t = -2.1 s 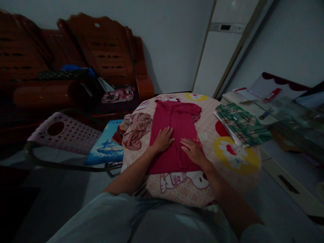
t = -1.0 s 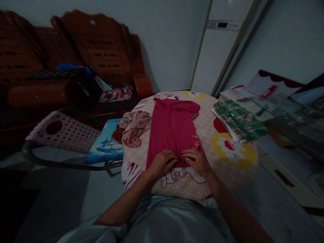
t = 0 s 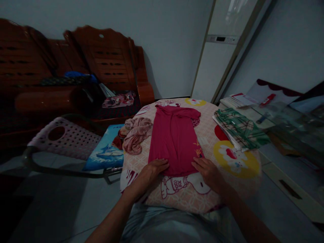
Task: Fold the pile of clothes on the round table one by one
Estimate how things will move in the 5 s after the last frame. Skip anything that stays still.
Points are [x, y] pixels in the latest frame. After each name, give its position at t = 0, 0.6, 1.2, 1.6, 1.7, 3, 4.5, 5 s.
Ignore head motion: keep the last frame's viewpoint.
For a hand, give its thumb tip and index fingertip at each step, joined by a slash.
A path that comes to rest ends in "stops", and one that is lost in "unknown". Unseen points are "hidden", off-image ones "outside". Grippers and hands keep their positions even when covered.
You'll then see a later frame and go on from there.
magenta shirt: [175, 138] [176, 126] [176, 123] [183, 136] [185, 138] [183, 144] stops
left hand: [160, 173]/[170, 166] [154, 128]/[162, 125] [164, 140]/[172, 138] unknown
right hand: [202, 169]/[191, 164] [200, 126]/[196, 121] [196, 140]/[189, 137] [214, 155]/[208, 156] [215, 160]/[209, 161] [200, 117]/[200, 118] [188, 117]/[187, 118] [177, 128]/[176, 128]

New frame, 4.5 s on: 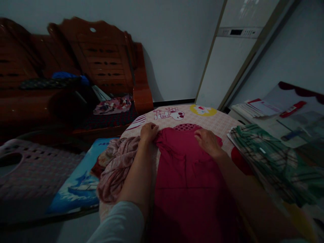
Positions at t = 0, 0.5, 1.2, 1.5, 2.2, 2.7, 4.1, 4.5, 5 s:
left hand: [157, 126]/[156, 127] [156, 136]/[155, 139] [159, 141]/[164, 135] [163, 135]/[165, 134] [190, 147]/[196, 150] [166, 130]/[169, 127] [162, 133]/[166, 131] [163, 131]/[167, 130] [166, 132]/[171, 130]
right hand: [196, 136]/[194, 136] [180, 152]/[179, 151] [179, 157]/[178, 153] [181, 156]/[179, 151] [184, 161]/[182, 162] [188, 150]/[186, 149] [193, 146]/[193, 144] [194, 143]/[195, 143] [192, 146]/[195, 142]

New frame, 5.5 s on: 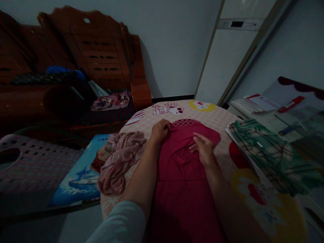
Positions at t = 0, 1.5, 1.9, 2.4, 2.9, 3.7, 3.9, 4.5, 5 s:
left hand: [166, 130]/[170, 129] [180, 136]/[185, 135] [181, 136]/[186, 134] [181, 136]/[185, 133] [183, 137]/[189, 134] [189, 144]/[196, 142] [189, 144]/[196, 142] [194, 153]/[196, 140] [199, 149]/[201, 144]
right hand: [194, 137]/[193, 134] [190, 141]/[189, 142] [190, 140]/[190, 141] [193, 146]/[191, 141] [194, 149]/[192, 143] [193, 165]/[188, 166] [196, 170]/[192, 170] [205, 152]/[208, 161] [218, 145]/[218, 143]

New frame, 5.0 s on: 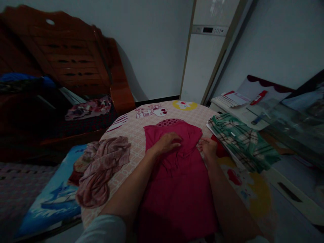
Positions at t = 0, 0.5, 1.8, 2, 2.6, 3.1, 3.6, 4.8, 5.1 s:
left hand: [183, 146]/[184, 141] [184, 146]/[190, 144] [182, 143]/[185, 135] [177, 146]/[182, 137] [179, 134]/[178, 132] [163, 131]/[164, 130] [186, 125]/[184, 126] [184, 124]/[186, 124] [184, 121]/[183, 122]
right hand: [200, 140]/[200, 139] [201, 139]/[200, 135] [202, 134]/[199, 130] [196, 135]/[191, 127] [198, 139]/[195, 137] [198, 139]/[194, 137] [198, 139]/[194, 137] [197, 139]/[193, 137] [196, 141]/[191, 140]

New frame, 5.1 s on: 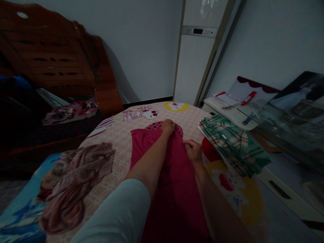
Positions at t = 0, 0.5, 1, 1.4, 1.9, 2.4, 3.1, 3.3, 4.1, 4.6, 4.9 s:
magenta shirt: [168, 173] [167, 174] [164, 176] [165, 177] [165, 176] [165, 176] [164, 177] stops
left hand: [174, 124]/[174, 125] [167, 117]/[167, 117] [154, 138]/[153, 139] [155, 138]/[154, 138] [154, 139]/[155, 136] [146, 141]/[149, 138] [148, 139]/[149, 137] [150, 135]/[151, 137] [161, 165]/[163, 166] [136, 147]/[134, 143] [136, 147]/[134, 141]
right hand: [186, 145]/[181, 144] [179, 149]/[173, 143] [176, 149]/[172, 143] [185, 143]/[181, 138] [177, 134]/[171, 131] [167, 136]/[167, 129] [168, 138]/[165, 133] [168, 145]/[165, 139] [166, 148]/[166, 139] [163, 154]/[166, 138] [163, 153]/[166, 138]

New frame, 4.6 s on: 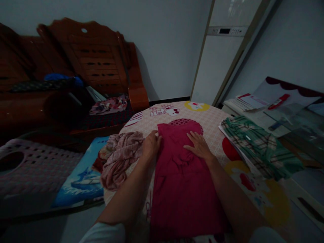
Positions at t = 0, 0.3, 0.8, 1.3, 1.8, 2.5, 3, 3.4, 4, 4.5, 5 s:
magenta shirt: [185, 169] [185, 169] [185, 170] [183, 169] [185, 170] [187, 171] [186, 167] [184, 154] [182, 149] stops
left hand: [162, 138]/[160, 134] [162, 138]/[160, 133] [169, 139]/[171, 132] [170, 139]/[163, 130] [175, 176]/[178, 171] [179, 181]/[177, 177] [175, 151]/[172, 152] [172, 126]/[170, 129] [173, 133]/[175, 125] [174, 146]/[172, 135] [170, 161]/[169, 147]
right hand: [184, 147]/[187, 134] [184, 147]/[187, 134] [184, 146]/[187, 134] [187, 141]/[189, 132] [204, 175]/[198, 169] [206, 180]/[205, 177] [204, 151]/[202, 151] [197, 127]/[196, 128] [187, 132]/[185, 128] [191, 142]/[193, 133] [194, 159]/[196, 147]

